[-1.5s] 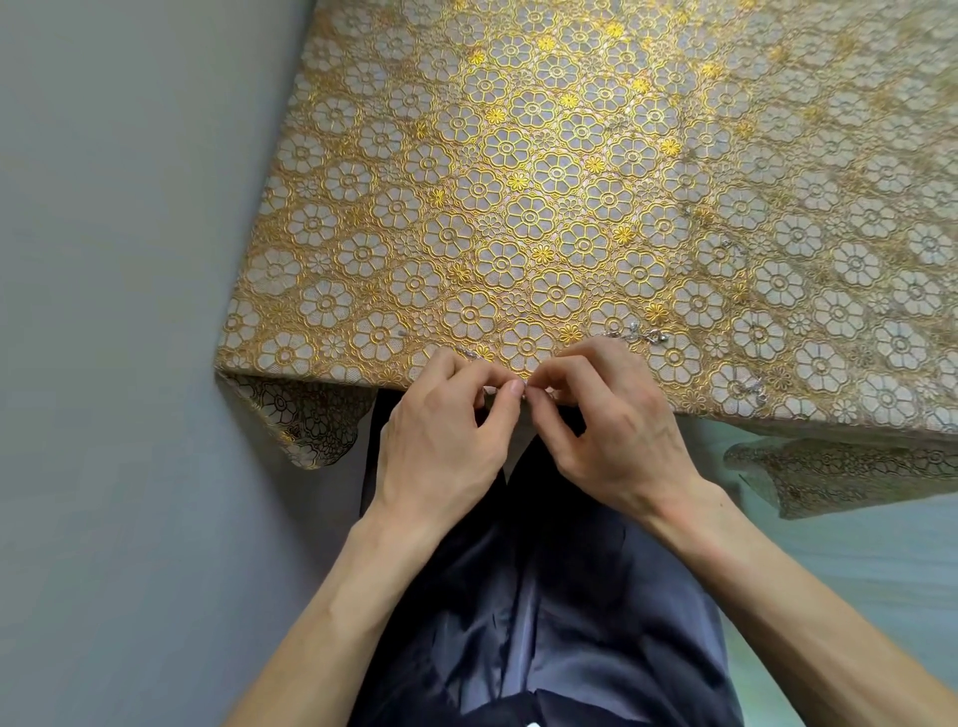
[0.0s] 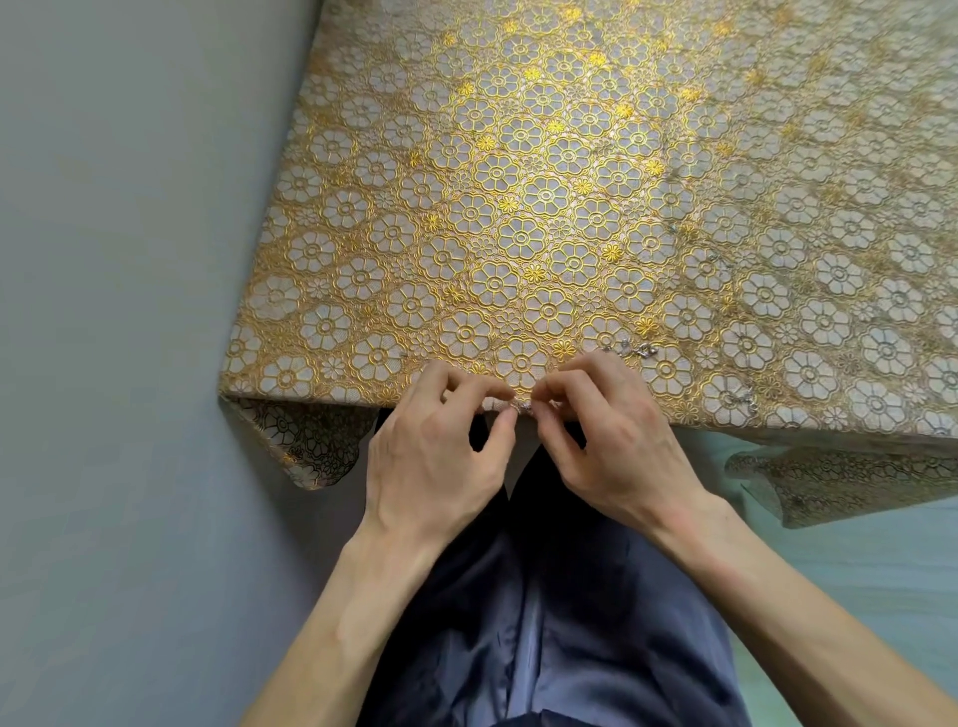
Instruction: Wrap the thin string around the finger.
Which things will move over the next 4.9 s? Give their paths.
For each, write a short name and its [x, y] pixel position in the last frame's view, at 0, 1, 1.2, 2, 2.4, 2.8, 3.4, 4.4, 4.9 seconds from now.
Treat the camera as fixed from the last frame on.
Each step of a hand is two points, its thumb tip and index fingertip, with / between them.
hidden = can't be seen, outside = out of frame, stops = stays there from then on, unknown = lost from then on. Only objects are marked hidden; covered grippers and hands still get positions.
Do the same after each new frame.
left hand: [513, 410]/[509, 391] [519, 399]/[519, 388] [518, 397]/[516, 389] [527, 412]/[516, 405] [526, 406]/[526, 405] [525, 407]/[527, 409] [525, 407]/[526, 410] stops

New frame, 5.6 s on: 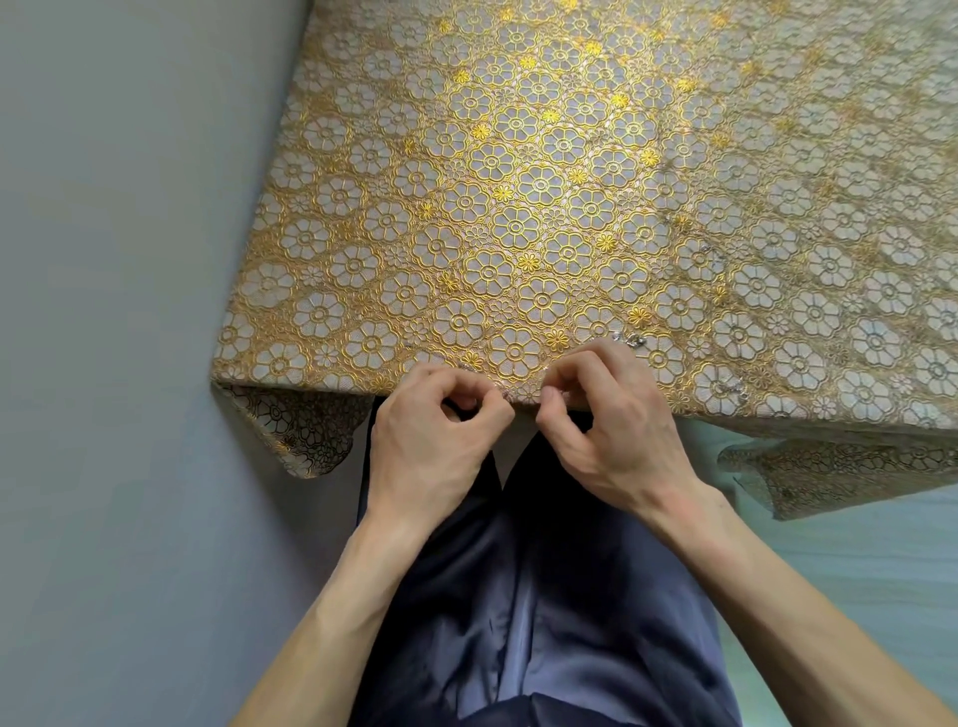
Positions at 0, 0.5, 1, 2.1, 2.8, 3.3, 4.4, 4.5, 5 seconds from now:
left hand: [501, 393]/[499, 403] [505, 393]/[505, 402] [518, 389]/[512, 402] [523, 378]/[523, 373] [522, 382]/[522, 371] [525, 387]/[517, 385] [516, 382]/[510, 385] stops
right hand: [548, 384]/[553, 383] [529, 393]/[533, 386] [541, 390]/[546, 389] [542, 375]/[545, 369] [540, 373]/[548, 374] [541, 375]/[545, 377] [539, 388]/[543, 385] [539, 391]/[544, 379] [540, 391]/[544, 388]

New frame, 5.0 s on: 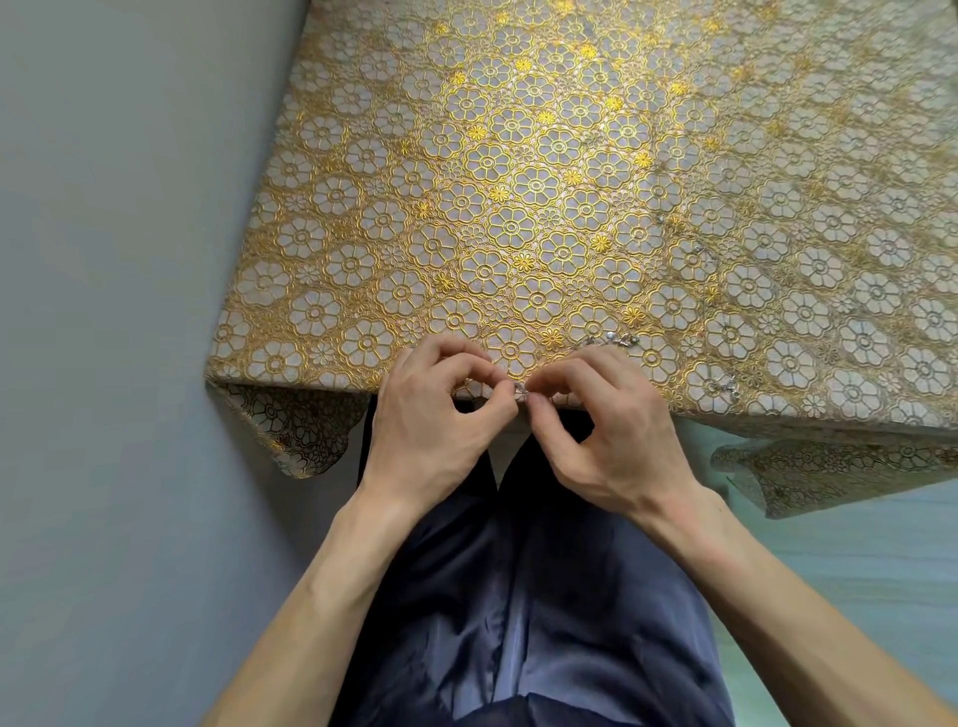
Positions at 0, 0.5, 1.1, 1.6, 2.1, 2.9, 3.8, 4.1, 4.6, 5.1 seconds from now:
left hand: [513, 380]/[507, 383] [515, 382]/[509, 385] [509, 379]/[503, 383] [503, 380]/[500, 384] [508, 374]/[503, 383] [530, 387]/[527, 385] [528, 391]/[520, 393] [517, 389]/[511, 392] [516, 384]/[514, 390] [521, 388]/[519, 393]
right hand: [536, 389]/[540, 386] [532, 387]/[542, 385] [536, 383]/[542, 380] [545, 382]/[546, 379] [553, 380]/[552, 379] [545, 384]/[545, 382] [543, 388]/[542, 388] [547, 388]/[547, 388] [549, 388]/[547, 388] [540, 400]/[548, 382]

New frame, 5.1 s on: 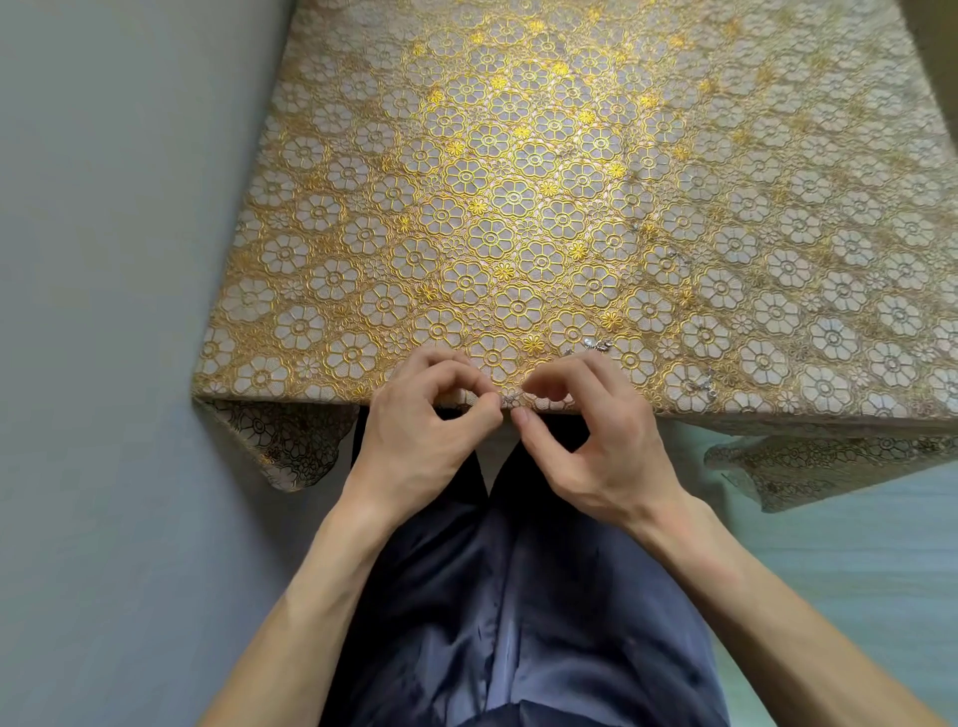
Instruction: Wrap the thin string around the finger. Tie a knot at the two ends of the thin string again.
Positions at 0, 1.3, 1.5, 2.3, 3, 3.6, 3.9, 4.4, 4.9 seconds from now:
thin string with silver beads: [510, 399] [512, 399] [517, 395] [507, 389] [502, 391] [514, 386] [526, 383] [539, 377] [538, 377]
left hand: [501, 393]/[500, 398] [502, 393]/[495, 398] [500, 392]/[495, 400] [493, 379]/[493, 378] [497, 384]/[496, 392] stops
right hand: [522, 404]/[529, 387] [532, 394]/[532, 394] [535, 387]/[532, 389] [523, 391]/[523, 391] [515, 390]/[518, 383] [538, 372]/[536, 377] [539, 375]/[531, 381] [557, 365]/[545, 367] [554, 367]/[550, 367]

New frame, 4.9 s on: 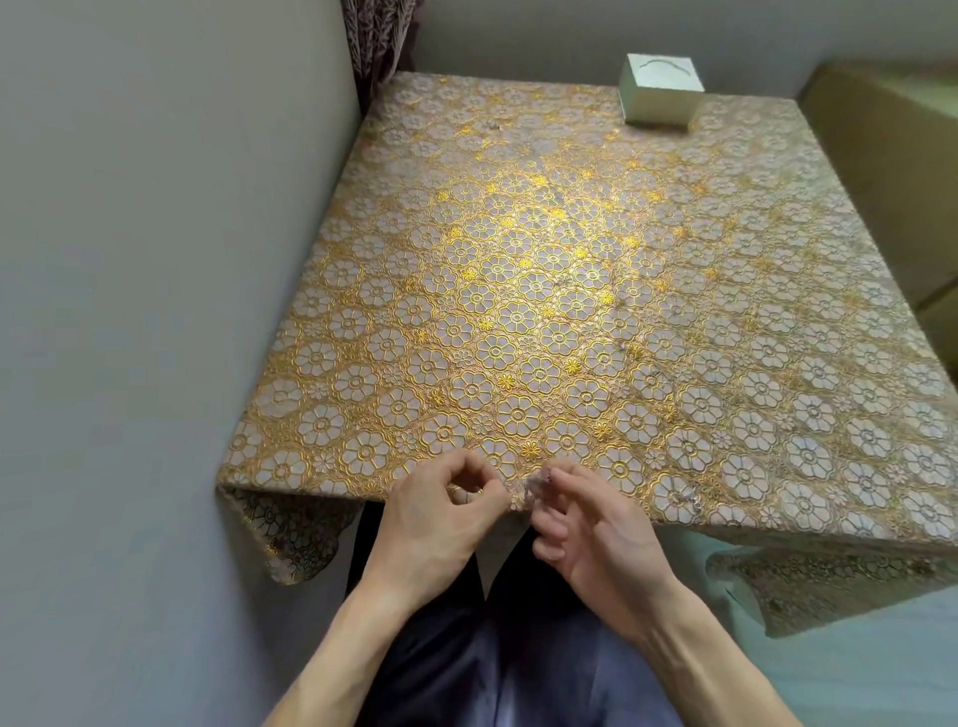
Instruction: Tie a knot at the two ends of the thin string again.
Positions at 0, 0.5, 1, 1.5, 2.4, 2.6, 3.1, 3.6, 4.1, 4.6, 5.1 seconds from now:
thin string with silver beads: [533, 484] [540, 485] [543, 491] [539, 497] [519, 487] [522, 489] [548, 478] [559, 460] [539, 445] [507, 428] [509, 464]
left hand: [502, 483]/[496, 495] [507, 485]/[502, 495] [512, 485]/[510, 484] [512, 489]/[510, 489] [504, 466]/[500, 476] [502, 466]/[498, 476] [504, 450]/[500, 459] [522, 447]/[518, 440] [501, 441]/[499, 429] [467, 419]/[474, 414] [466, 471]/[467, 461]
right hand: [547, 475]/[544, 475] [547, 470]/[550, 453] [559, 474]/[545, 452] [553, 467]/[541, 462] [547, 495]/[530, 485] [537, 489]/[531, 492] [586, 442]/[581, 440] [621, 421]/[616, 418] [579, 411]/[578, 407] [548, 406]/[544, 405] [547, 455]/[561, 440]

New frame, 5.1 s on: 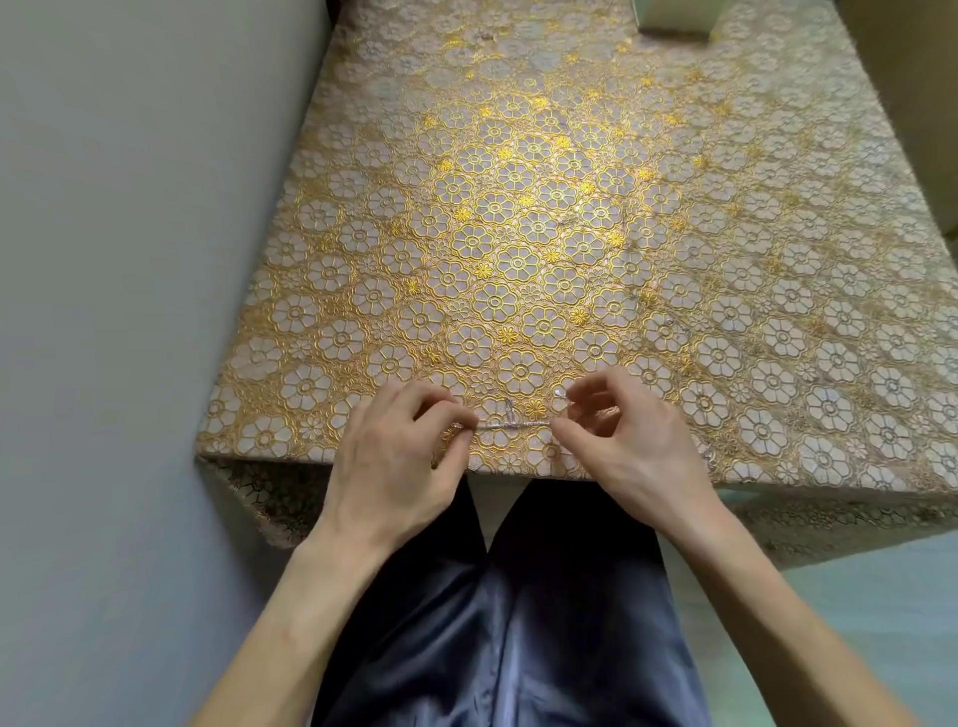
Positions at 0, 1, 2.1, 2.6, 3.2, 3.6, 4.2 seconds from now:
thin string with silver beads: [512, 426] [514, 430] [517, 439] [516, 449] [517, 442] [515, 442] [508, 412]
left hand: [466, 435]/[467, 424] [513, 425]/[507, 421] [511, 438]/[506, 437] [510, 445]/[501, 442] [508, 434]/[507, 438] [506, 433]/[509, 433] [494, 397]/[498, 396]
right hand: [553, 415]/[569, 399] [522, 433]/[514, 443] [522, 437]/[524, 445] [522, 449]/[523, 455] [531, 451]/[530, 455] [532, 450]/[538, 425] [530, 403]/[536, 415]

